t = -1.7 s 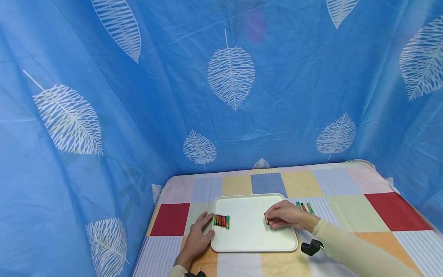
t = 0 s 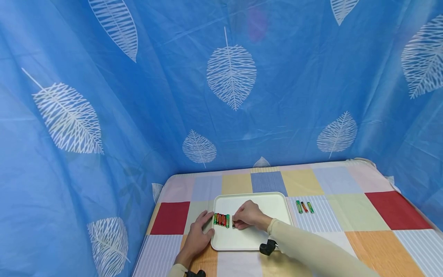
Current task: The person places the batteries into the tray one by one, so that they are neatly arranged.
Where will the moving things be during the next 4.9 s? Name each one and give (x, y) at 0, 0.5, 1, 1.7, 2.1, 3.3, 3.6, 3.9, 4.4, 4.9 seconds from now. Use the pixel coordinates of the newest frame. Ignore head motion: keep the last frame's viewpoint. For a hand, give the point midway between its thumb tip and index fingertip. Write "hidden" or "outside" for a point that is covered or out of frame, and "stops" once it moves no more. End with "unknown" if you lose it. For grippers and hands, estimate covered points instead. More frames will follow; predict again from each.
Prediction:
right hand: (234, 221) (232, 221) (233, 221) (245, 215) (263, 208) (314, 201) (315, 205) (315, 207) stops

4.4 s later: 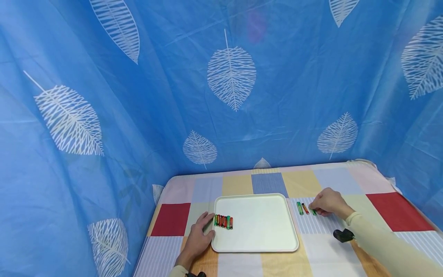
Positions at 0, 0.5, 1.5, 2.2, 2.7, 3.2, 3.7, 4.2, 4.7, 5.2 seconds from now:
slim green battery: (314, 210) (315, 210) (315, 208) (304, 208) (287, 214) (272, 216) (262, 219) (249, 221) (241, 224) (234, 223)
right hand: (315, 209) (318, 210) (317, 207) (305, 206) (288, 213) (273, 215) (263, 218) (251, 222) (243, 224) (236, 223)

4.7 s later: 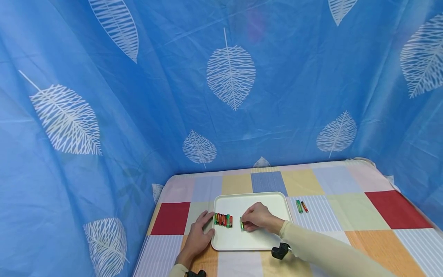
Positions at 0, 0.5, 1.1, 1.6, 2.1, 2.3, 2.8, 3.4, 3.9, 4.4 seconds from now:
right hand: (243, 223) (236, 222) (237, 221) (236, 221) (241, 221) (245, 221) (265, 215) (293, 204) (309, 199) (314, 200)

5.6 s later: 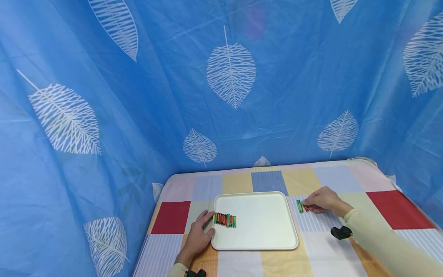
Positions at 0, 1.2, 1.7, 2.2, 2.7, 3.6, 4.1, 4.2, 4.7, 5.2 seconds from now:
red and black battery: (305, 207) (310, 208) (312, 203) (306, 205) (290, 208) (262, 210) (247, 213) (245, 213) (235, 212) (226, 213)
right hand: (308, 205) (311, 207) (314, 202) (307, 204) (291, 206) (262, 209) (248, 213) (245, 213) (236, 212) (226, 212)

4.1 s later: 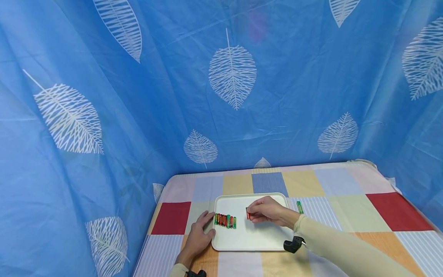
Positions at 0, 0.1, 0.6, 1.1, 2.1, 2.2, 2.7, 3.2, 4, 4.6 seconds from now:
red and black battery: (248, 213) (245, 214) (235, 213) (226, 213) (221, 219) stops
right hand: (249, 213) (246, 213) (237, 212) (227, 212) (222, 216) (222, 216) (222, 216) (222, 215) (243, 202) (274, 198)

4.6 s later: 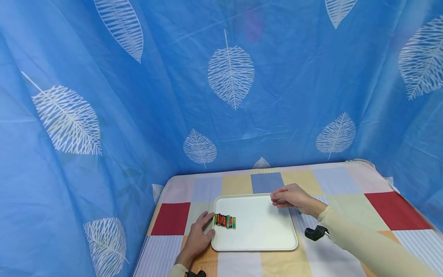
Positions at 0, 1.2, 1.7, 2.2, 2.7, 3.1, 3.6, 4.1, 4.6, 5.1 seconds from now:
thick green battery: (298, 207) (298, 207) (298, 207) (298, 207) (298, 207) (299, 209) (301, 208) (302, 206) (285, 209) (263, 215)
right hand: (273, 198) (315, 207) (310, 209) (307, 208) (305, 210) (302, 211) (303, 208) (304, 206) (287, 210) (265, 216)

